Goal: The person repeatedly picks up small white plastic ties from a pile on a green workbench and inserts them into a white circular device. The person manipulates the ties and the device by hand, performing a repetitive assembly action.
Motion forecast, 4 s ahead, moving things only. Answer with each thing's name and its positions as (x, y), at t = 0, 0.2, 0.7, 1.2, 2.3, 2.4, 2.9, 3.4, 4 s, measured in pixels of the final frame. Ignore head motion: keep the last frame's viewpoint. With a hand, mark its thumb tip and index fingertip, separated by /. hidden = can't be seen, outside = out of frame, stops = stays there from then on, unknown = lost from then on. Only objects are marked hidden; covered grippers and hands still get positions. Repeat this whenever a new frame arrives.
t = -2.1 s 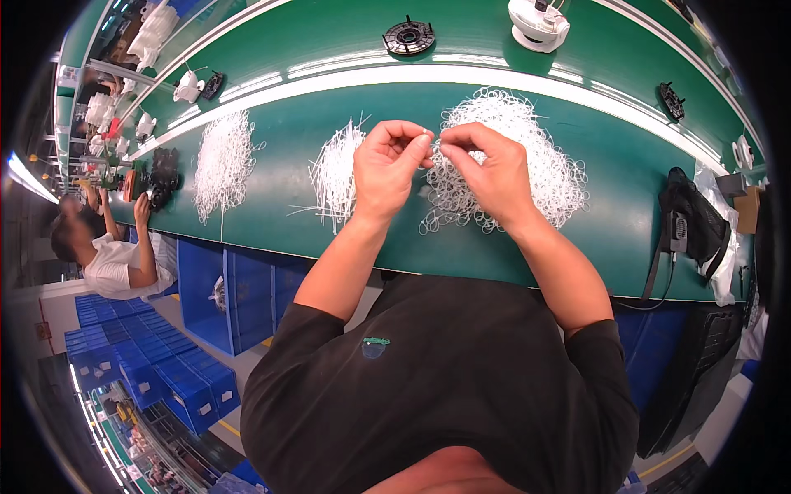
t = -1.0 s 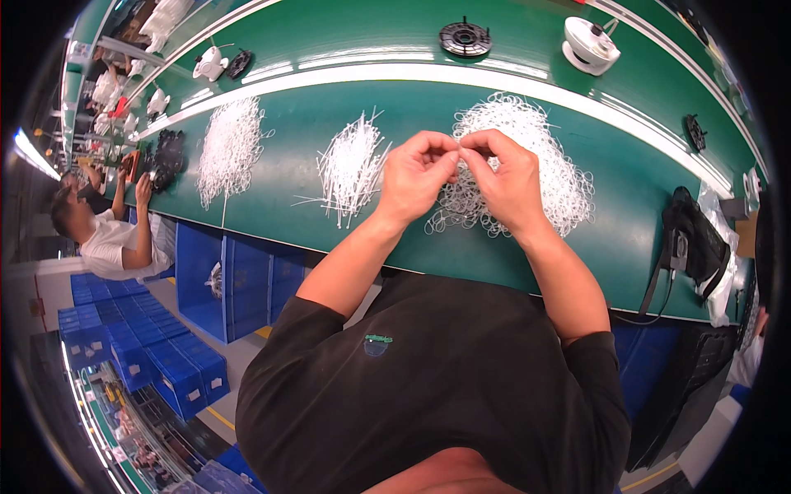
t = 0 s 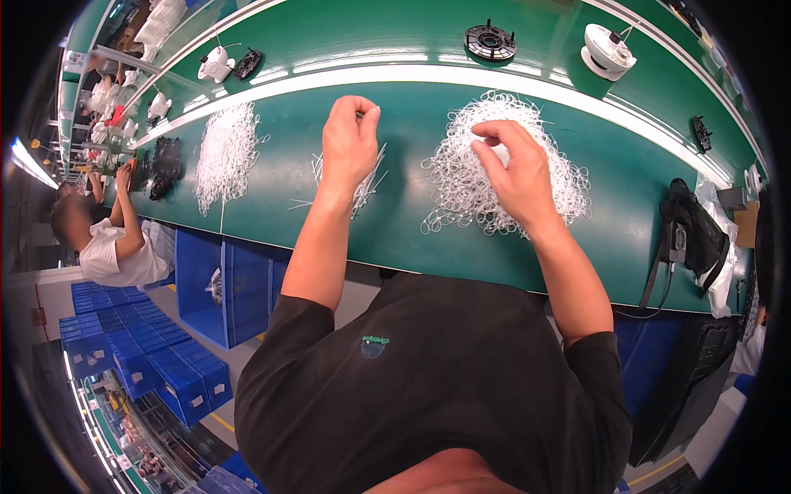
white circular device: (608, 52) (608, 52) (608, 52) (608, 52) (608, 52) (608, 52) (663, 86) (663, 133) (612, 167)
white plastic tie: (368, 111) (409, 133) (449, 137) (458, 140) (484, 158) (493, 158) (447, 181) hidden hidden
left hand: (374, 109)/(370, 110) (397, 108)/(399, 111) (441, 135)/(436, 131) (447, 134)/(448, 130) (473, 164)/(482, 155) (482, 166)/(485, 159) (442, 189)/(440, 180) (487, 139)/(486, 141) (598, 127)/(589, 123)
right hand: (478, 146)/(481, 135) (440, 152)/(448, 132) (463, 147)/(468, 142) (469, 147)/(472, 142) (490, 160)/(505, 148) (501, 160)/(515, 146) (654, 91)/(658, 88) (663, 159)/(658, 145) (660, 195)/(664, 187)

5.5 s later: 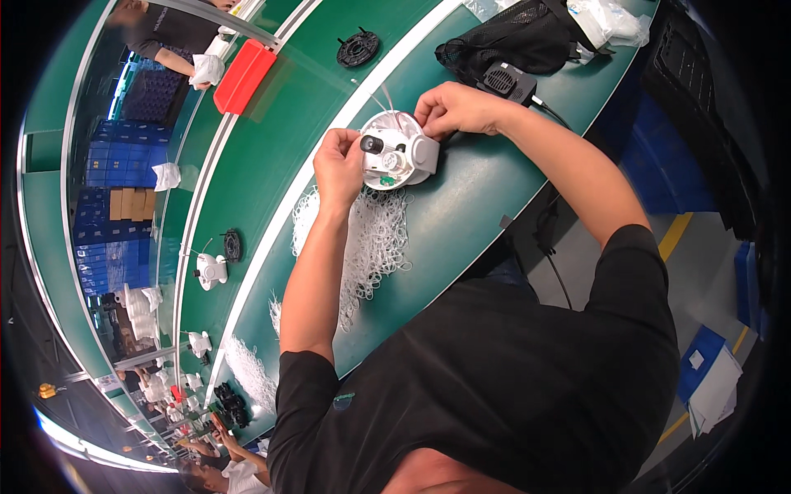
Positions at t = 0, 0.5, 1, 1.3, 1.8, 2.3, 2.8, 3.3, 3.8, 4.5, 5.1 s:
white circular device: (398, 149) (412, 149) (415, 152) (417, 153) (413, 155) (409, 155) (399, 162) (398, 162) (395, 165) (402, 155) (390, 157)
white plastic tie: hidden hidden hidden hidden hidden hidden (340, 113) (360, 117) (371, 121) hidden hidden
left hand: (362, 138)/(359, 138) (377, 136)/(373, 138) (381, 139)/(377, 140) (385, 140)/(380, 139) (385, 141)/(379, 140) (383, 142)/(375, 142) (335, 120)/(332, 110) (362, 124)/(359, 113) (373, 126)/(371, 127) (385, 142)/(380, 140) (355, 140)/(348, 140)
right hand: (430, 132)/(421, 128) (418, 76)/(415, 77) (429, 122)/(432, 122) (415, 93)/(423, 93) (387, 100)/(385, 102) (380, 106)/(369, 106) (370, 115)/(369, 120) (374, 121)/(372, 122) (370, 123)/(368, 119) (405, 127)/(407, 124) (404, 121)/(405, 109)

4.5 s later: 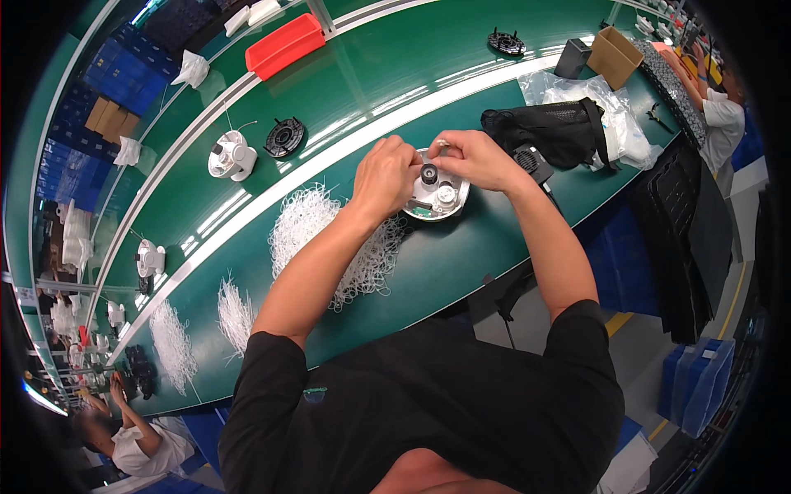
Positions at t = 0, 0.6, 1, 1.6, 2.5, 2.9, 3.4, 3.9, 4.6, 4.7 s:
white circular device: (435, 185) (424, 183) (404, 92) (418, 59) stops
white circular device: (231, 156) (231, 156) (231, 156) (258, 114) (421, 170) (426, 163) (428, 162) (429, 159) (431, 151) (430, 149)
white plastic tie: hidden hidden hidden hidden hidden hidden hidden (392, 203) (400, 116) (402, 115)
left hand: (416, 168)/(413, 164) (391, 155)/(383, 152) (236, 155)/(240, 163) (263, 135)/(272, 126) (384, 185)/(374, 180) (386, 206)/(384, 194) (383, 201)/(378, 191) (389, 208)/(390, 196) (389, 109)/(392, 110) (396, 113)/(398, 114)
right hand: (439, 163)/(441, 162) (440, 158)/(444, 149) (426, 79)/(433, 84) (375, 103)/(381, 110) (448, 120)/(436, 116) (446, 120)/(434, 115) (445, 122)/(434, 116) (443, 122)/(433, 116) (420, 126)/(416, 125) (419, 127)/(416, 127)

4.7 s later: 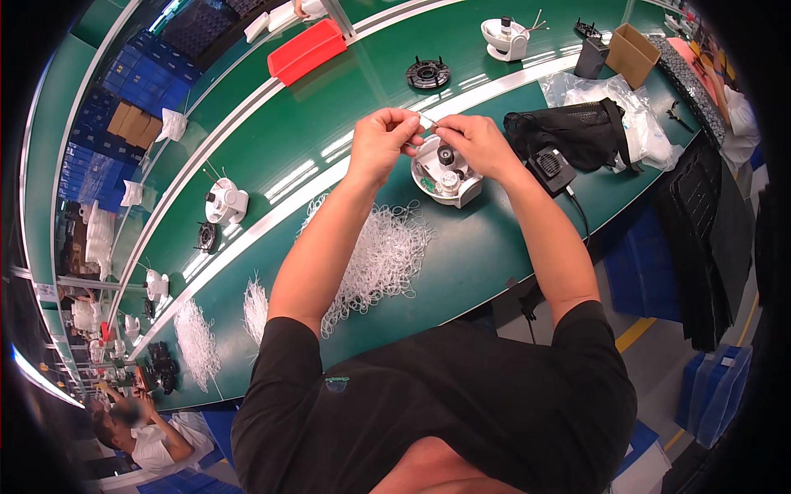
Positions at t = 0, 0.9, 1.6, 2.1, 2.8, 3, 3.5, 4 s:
white circular device: (446, 170) (453, 163) (469, 160) (410, 91) (417, 69) stops
left hand: (417, 118)/(419, 119) (429, 154)/(434, 149) (429, 146)/(419, 142) (381, 109)/(386, 113) (420, 206)/(415, 196) (421, 206)/(419, 195) (427, 216)/(425, 209) (421, 191)/(418, 187)
right hand: (440, 131)/(438, 130) (459, 124)/(455, 130) (459, 148)/(460, 140) (467, 133)/(466, 136) (456, 150)/(458, 147) stops

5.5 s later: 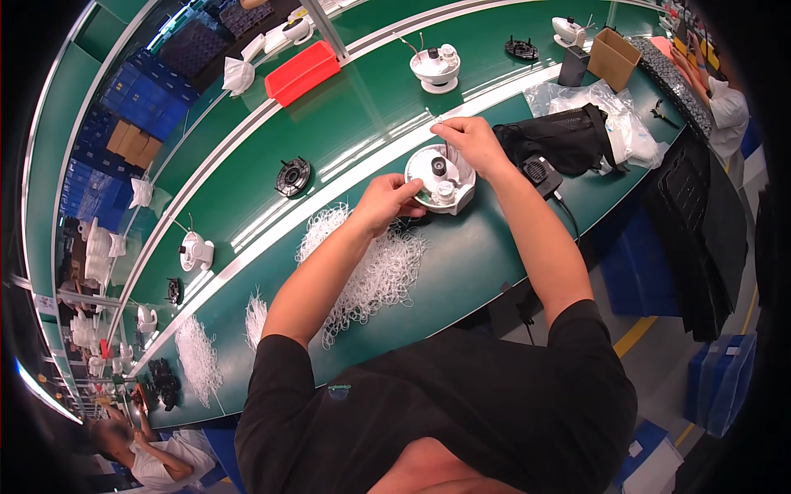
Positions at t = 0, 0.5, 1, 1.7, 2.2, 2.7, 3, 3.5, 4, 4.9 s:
white circular device: (440, 179) (442, 174) (447, 171) (449, 168) (460, 168) (467, 161) (436, 88) (456, 73) stops
left hand: (417, 178)/(418, 188) (392, 138)/(393, 131) (418, 140)/(415, 141) (428, 161)/(425, 158) (423, 158)/(417, 157) (416, 159)/(421, 173) (405, 107)/(407, 113) (425, 155)/(417, 159) (422, 214)/(418, 211) (421, 218)/(420, 216)
right hand: (435, 129)/(436, 133) (426, 140)/(421, 142) (427, 142)/(422, 142) (452, 123)/(445, 128) (449, 160)/(444, 152) (482, 123)/(473, 123) (466, 139)/(463, 140) (454, 153)/(454, 153) stops

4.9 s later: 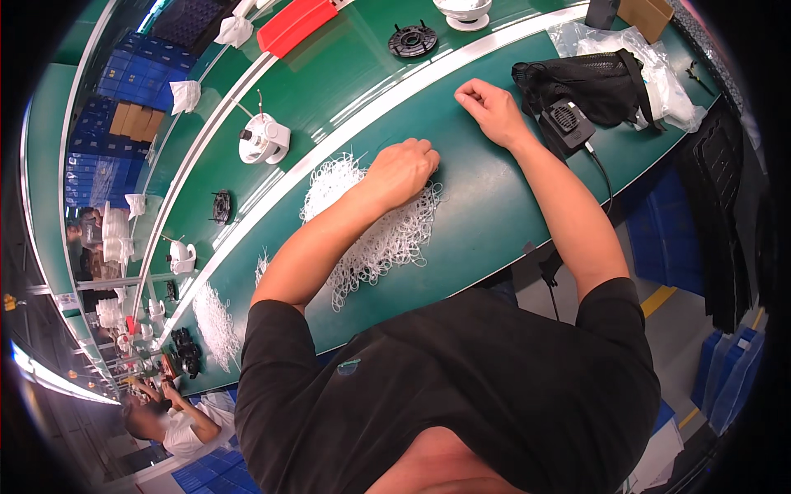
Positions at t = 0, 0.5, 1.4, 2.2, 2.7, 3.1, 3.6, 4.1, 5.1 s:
white circular device: (263, 140) (263, 140) (373, 108) (438, 133) (435, 133) (436, 134) (434, 135) (434, 136) (425, 141)
white plastic tie: hidden hidden hidden (390, 87) (403, 83) (416, 83) (417, 88) (419, 93) hidden
left hand: (425, 170)/(424, 168) (299, 127)/(303, 124) (348, 114)/(359, 116) (376, 90)/(378, 84) (391, 77)/(389, 76) (409, 83)/(406, 80) (414, 91)/(410, 87) (415, 99)/(411, 98) (401, 108)/(390, 105)
right hand: (460, 96)/(461, 97) (463, 98)/(463, 96) (409, 83)/(409, 73) (425, 82)/(416, 79) (421, 86)/(416, 87) (424, 88)/(420, 90) (425, 87)/(414, 80) (424, 84)/(422, 83) (432, 95)/(432, 87)

